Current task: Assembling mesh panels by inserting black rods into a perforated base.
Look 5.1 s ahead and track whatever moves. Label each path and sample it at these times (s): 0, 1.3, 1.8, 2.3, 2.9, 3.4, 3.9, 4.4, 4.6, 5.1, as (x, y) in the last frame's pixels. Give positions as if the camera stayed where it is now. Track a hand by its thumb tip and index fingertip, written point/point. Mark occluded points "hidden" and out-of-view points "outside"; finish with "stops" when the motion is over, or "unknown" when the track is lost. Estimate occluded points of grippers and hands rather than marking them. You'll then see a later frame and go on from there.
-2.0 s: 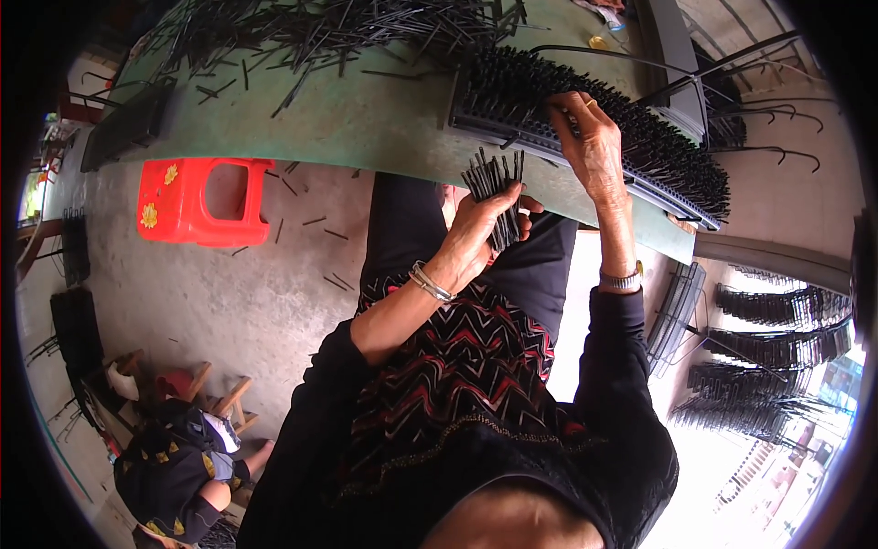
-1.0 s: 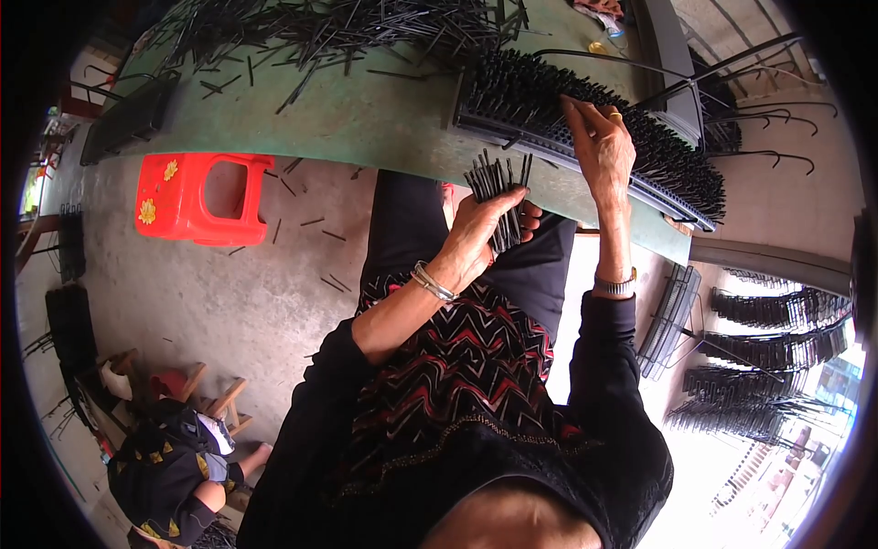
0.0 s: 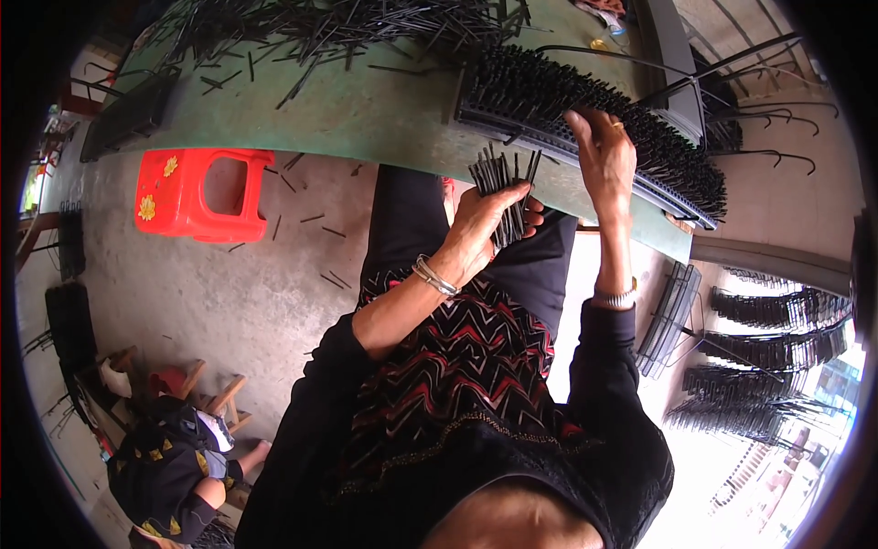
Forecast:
bundle of black rods: (505, 196) (500, 191) (514, 198) (455, 178) (419, 114) (465, 143) (526, 193) (515, 188) (510, 185) (490, 184)
left hand: (525, 184)/(530, 189) (524, 176)/(527, 184) (547, 190)/(550, 196) (475, 156)/(477, 166) (431, 104)/(424, 100) (488, 138)/(490, 151) (553, 192)/(556, 199) (544, 189)/(543, 202) (539, 185)/(537, 195) (515, 175)/(520, 183)
right hand: (568, 119)/(576, 118) (557, 113)/(558, 96) (550, 170)/(547, 170) (612, 137)/(612, 133) (598, 126)/(598, 118) (583, 125)/(588, 108) (559, 173)/(556, 170) (562, 164)/(557, 165) (560, 163)/(555, 163) (583, 154)/(579, 154)

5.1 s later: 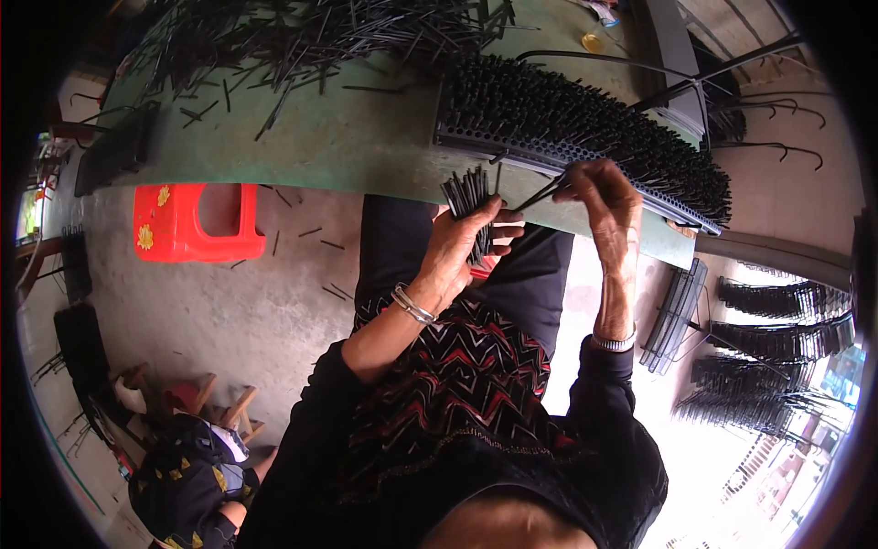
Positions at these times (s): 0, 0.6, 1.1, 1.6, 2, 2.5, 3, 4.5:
bundle of black rods: (473, 210) (482, 218) (494, 219) (511, 225) (496, 214) (510, 222) (508, 219) (513, 224)
few black rods: (542, 194) (568, 139) hidden hidden hidden hidden hidden hidden
few black rods: hidden hidden hidden (535, 207) (554, 209) (586, 146) hidden hidden
left hand: (498, 200)/(505, 205) (502, 206)/(512, 215) (517, 211)/(526, 224) (539, 223)/(544, 230) (527, 210)/(529, 217) (530, 218)/(541, 218) (533, 214)/(538, 220) (543, 218)/(546, 219)
right hand: (570, 175)/(566, 174) (594, 133)/(590, 124) (564, 138)/(561, 126) (547, 198)/(542, 190) (589, 189)/(585, 185) (610, 139)/(608, 135) (591, 135)/(591, 128) (558, 198)/(555, 195)

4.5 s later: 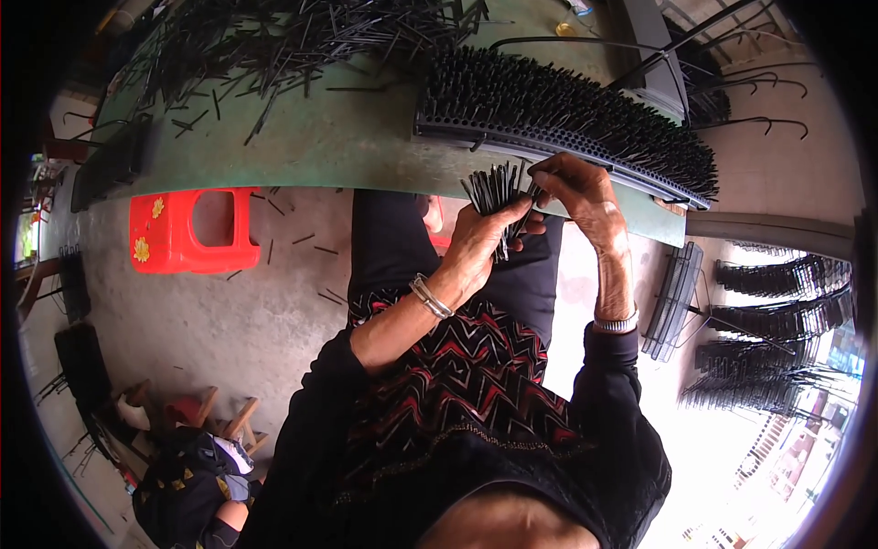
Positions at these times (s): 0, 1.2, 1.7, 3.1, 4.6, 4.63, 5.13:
left hand: (527, 198)/(530, 200) (510, 196)/(523, 195) (509, 195)/(520, 197) (524, 197)/(529, 205) (527, 195)/(533, 205) (527, 195)/(533, 206) (538, 202)/(545, 210)
right hand: (540, 177)/(538, 176) (589, 117)/(589, 110) (581, 118)/(579, 111) (540, 168)/(541, 150) (579, 123)/(578, 113) stops

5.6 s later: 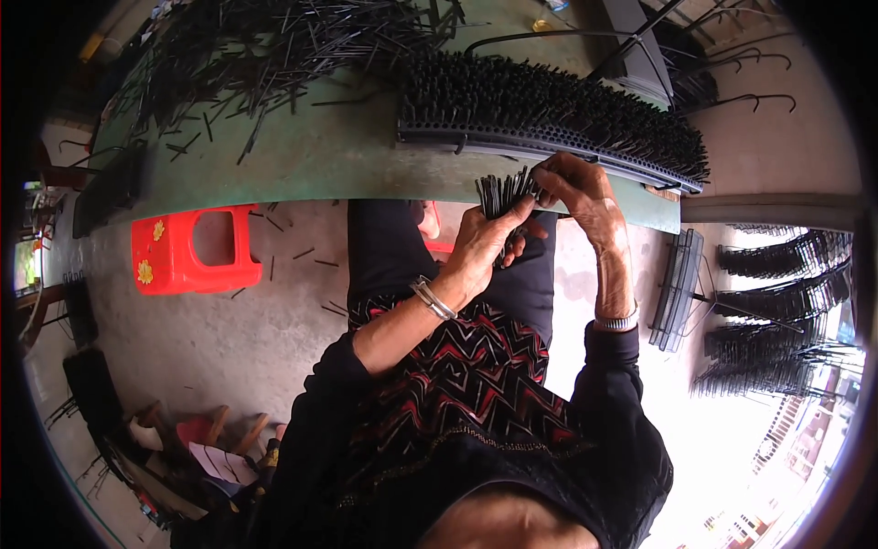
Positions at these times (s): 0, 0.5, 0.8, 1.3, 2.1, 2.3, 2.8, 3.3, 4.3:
left hand: (530, 199)/(538, 212) (512, 189)/(525, 194) (518, 194)/(533, 199) (521, 193)/(531, 200) (530, 197)/(538, 204) (536, 201)/(543, 208) (526, 197)/(539, 204) (531, 196)/(540, 206) (547, 204)/(556, 213)
right hand: (542, 177)/(539, 178) (611, 129)/(607, 123) (595, 124)/(593, 117) (566, 117)/(569, 110) (537, 178)/(533, 165) (548, 179)/(545, 179) (618, 124)/(615, 117) (589, 119)/(588, 105) (559, 182)/(555, 183)

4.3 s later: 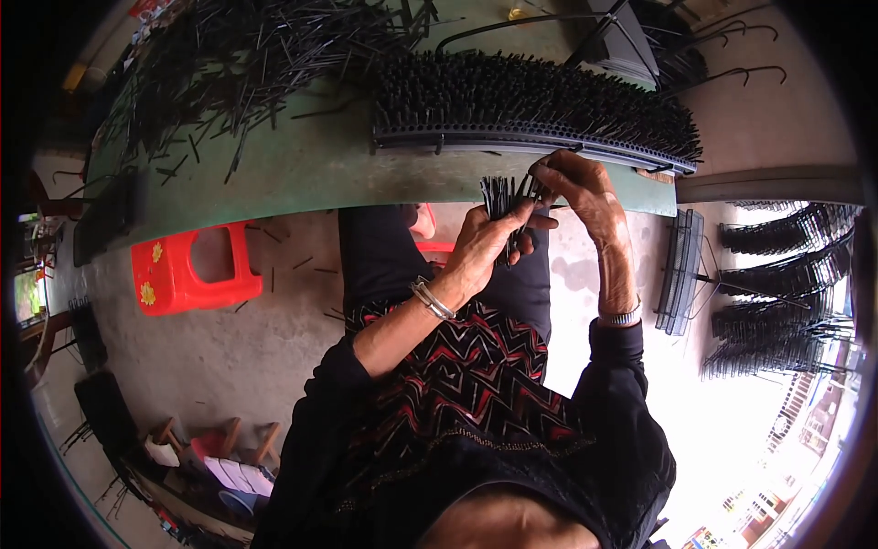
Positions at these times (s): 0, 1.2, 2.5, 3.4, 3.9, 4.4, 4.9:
bundle of black rods: (502, 210) (503, 207) (506, 210) (499, 206) (500, 204) (495, 207) (478, 203)
left hand: (530, 199)/(542, 207) (524, 193)/(534, 197) (523, 199)/(534, 212) (519, 194)/(528, 208) (523, 196)/(532, 209) (522, 200)/(533, 213) (500, 189)/(511, 205)
right hand: (542, 174)/(538, 176) (583, 112)/(586, 92) (623, 125)/(624, 118) (596, 112)/(593, 106) (593, 119)/(598, 106) (534, 177)/(532, 180) (563, 109)/(560, 104)

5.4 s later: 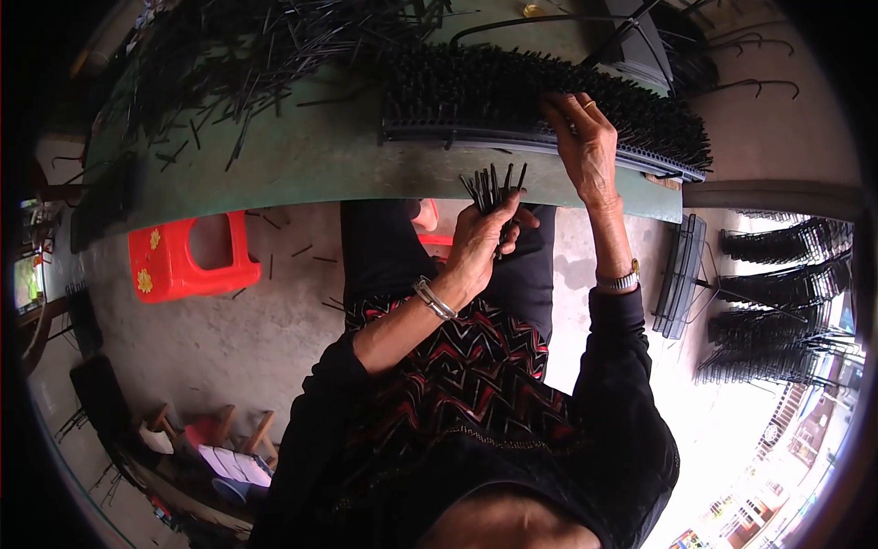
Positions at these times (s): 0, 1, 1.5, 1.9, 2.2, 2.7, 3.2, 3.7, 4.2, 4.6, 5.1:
bundle of black rods: (491, 202) (504, 208) (504, 201) (502, 198) (504, 197) (501, 200) (509, 204) (489, 198) (500, 208) (502, 210) (502, 202)
few black rods: hidden hidden (535, 209) (533, 200) (531, 200) (535, 194) (536, 193) (550, 184) (588, 126) (586, 121) hidden
left hand: (516, 191)/(527, 202) (529, 195)/(540, 214) (534, 197)/(544, 211) (528, 195)/(536, 206) (522, 191)/(527, 198) (522, 198)/(522, 210) (533, 203)/(528, 210) (514, 186)/(518, 199) (521, 198)/(530, 213) (523, 202)/(532, 215) (516, 197)/(529, 209)
right hand: (555, 109)/(552, 98) (543, 180)/(538, 179) (553, 177)/(545, 173) (544, 178)/(541, 174) (544, 178)/(534, 170) (549, 176)/(547, 177) (550, 180)/(549, 179) (587, 165)/(582, 163) (602, 113)/(597, 106) (597, 108)/(595, 102) (572, 117)/(568, 102)

